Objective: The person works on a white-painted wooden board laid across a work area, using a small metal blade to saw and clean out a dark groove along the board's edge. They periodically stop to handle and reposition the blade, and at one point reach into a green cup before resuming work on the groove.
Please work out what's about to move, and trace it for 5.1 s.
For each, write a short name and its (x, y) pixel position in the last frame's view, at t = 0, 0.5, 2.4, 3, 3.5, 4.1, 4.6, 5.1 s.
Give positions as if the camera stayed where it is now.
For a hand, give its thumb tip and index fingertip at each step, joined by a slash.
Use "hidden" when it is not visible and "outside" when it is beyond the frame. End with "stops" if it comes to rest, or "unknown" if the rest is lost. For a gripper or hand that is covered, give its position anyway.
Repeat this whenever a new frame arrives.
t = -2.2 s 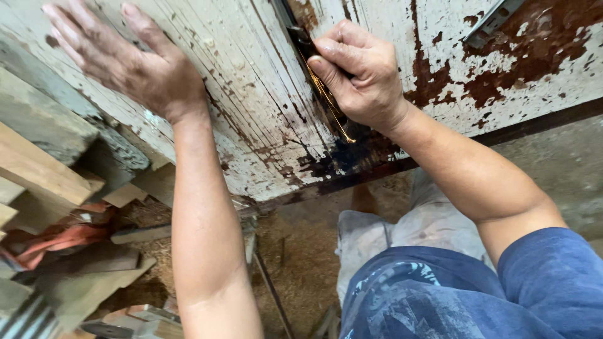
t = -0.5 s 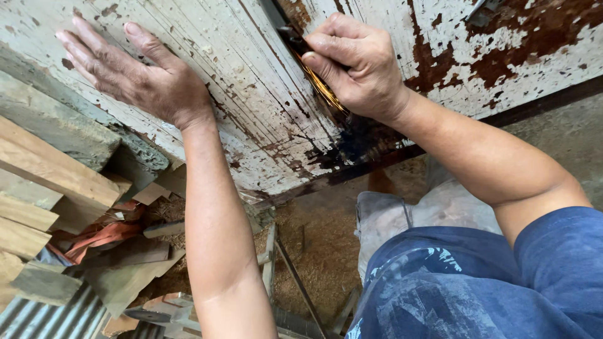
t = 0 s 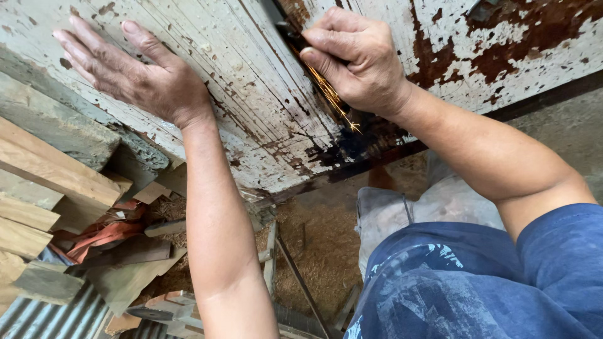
slotted metal blade: (294, 38) (296, 35) hidden (392, 6) (358, 23) (348, 40) (311, 24) (297, 36)
left hand: (127, 32)/(78, 24) (128, 29)/(77, 19) (131, 28)/(81, 17) (144, 26)/(91, 20) (145, 28)/(91, 24) (148, 32)/(93, 29) (149, 33)/(95, 28) (135, 33)/(84, 27)

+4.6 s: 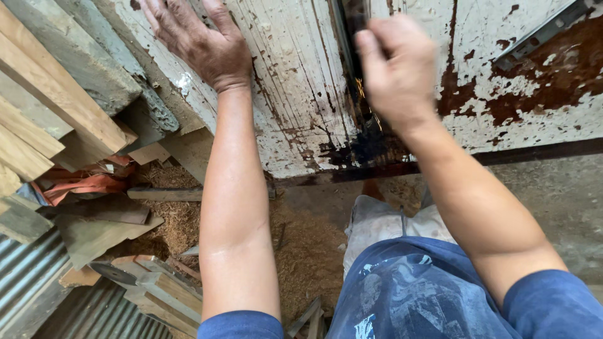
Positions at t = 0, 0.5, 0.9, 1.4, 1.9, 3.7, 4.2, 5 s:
slotted metal blade: (358, 33) (345, 39) (342, 43) (338, 40) (338, 43) hidden (446, 298) outside
left hand: outside outside outside outside outside (491, 196)/(468, 172) (431, 328)/(427, 312) outside
right hand: (365, 36)/(362, 36) (350, 54)/(354, 45) (345, 56)/(349, 47) (339, 57)/(346, 43) (340, 62)/(346, 43) unknown

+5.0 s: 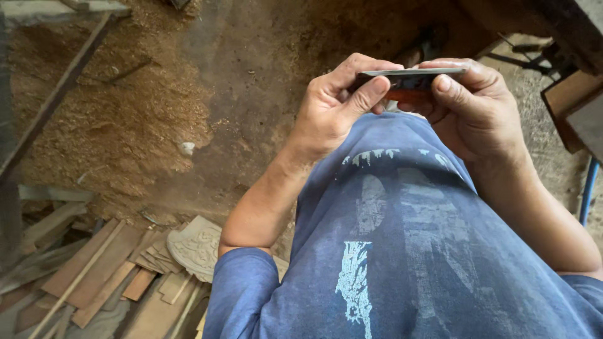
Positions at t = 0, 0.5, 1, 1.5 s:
slotted metal blade: (411, 80) (425, 98) (426, 104) (482, 26)
left hand: (385, 85)/(394, 78) (402, 99)/(417, 87) (410, 103)/(422, 78) (471, 32)/(475, 23)
right hand: (446, 84)/(432, 75) (459, 107)/(449, 81) (456, 112)/(448, 87) (501, 49)/(483, 41)

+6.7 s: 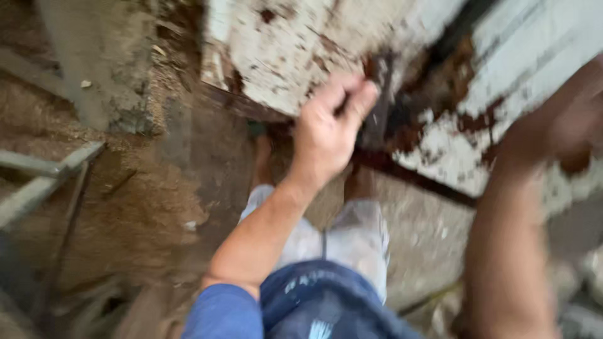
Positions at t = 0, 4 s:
slotted metal blade: (369, 73) outside
left hand: (374, 89)/(373, 76) (469, 23)/(472, 6)
right hand: (554, 45)/(563, 34) outside

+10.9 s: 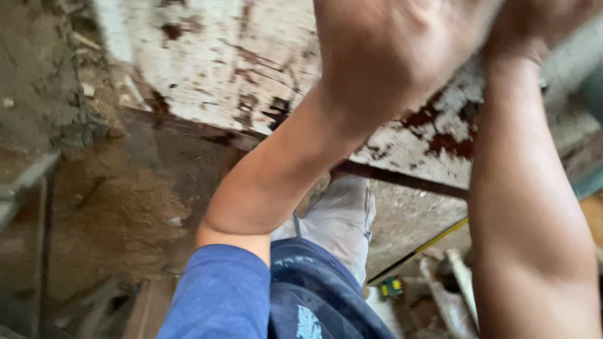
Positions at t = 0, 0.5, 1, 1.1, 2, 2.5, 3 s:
slotted metal blade: hidden hidden hidden (596, 50) (578, 279) (567, 311) (556, 334)
left hand: (470, 23)/(458, 43) (588, 52)/(573, 56) (573, 35)/(562, 17) outside/(595, 45) (563, 288)/(568, 262) (559, 330)/(566, 316) outside

